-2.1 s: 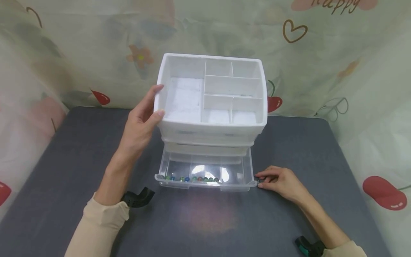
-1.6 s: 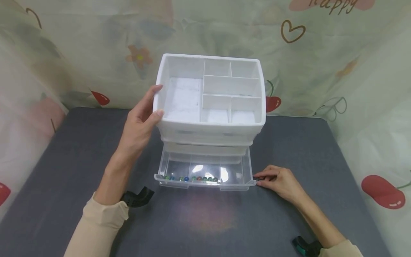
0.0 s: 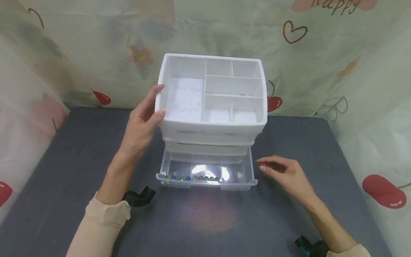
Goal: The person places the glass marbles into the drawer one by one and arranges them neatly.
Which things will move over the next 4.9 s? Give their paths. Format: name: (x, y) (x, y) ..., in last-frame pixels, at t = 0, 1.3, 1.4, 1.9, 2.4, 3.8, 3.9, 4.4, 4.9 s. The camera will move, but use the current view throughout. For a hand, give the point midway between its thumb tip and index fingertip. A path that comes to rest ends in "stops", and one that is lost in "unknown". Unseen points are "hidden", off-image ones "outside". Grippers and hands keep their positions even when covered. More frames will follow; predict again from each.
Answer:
dark glass marble: (260, 165) (248, 155) (246, 154) (236, 154) (231, 154) (184, 177) stops
right hand: (258, 165) (247, 157) (245, 156) (235, 156) (231, 156) (226, 158) (227, 158) (230, 162) (230, 169)

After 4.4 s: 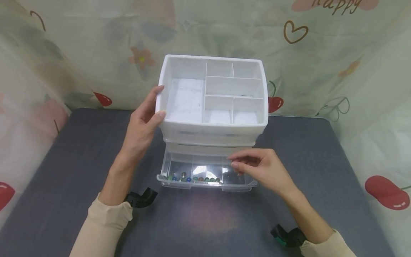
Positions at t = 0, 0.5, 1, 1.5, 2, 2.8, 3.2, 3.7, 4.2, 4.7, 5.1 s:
clear plastic drawer: (207, 171) (207, 171) (207, 171) (207, 171) (207, 171) (207, 171) (207, 171) (207, 171) (207, 167) (208, 161) (208, 157)
right hand: (231, 163) (231, 170) (228, 182) (223, 194) (215, 199) (206, 191) (207, 188) (206, 182) (205, 178) (204, 171) (204, 166)

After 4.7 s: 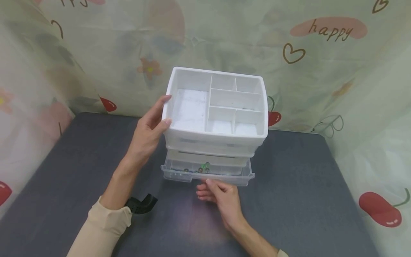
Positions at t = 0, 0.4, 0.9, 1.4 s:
clear plastic drawer: (208, 168) (208, 164) (209, 159) (209, 156)
right hand: (204, 178) (204, 173) (204, 166) (204, 160)

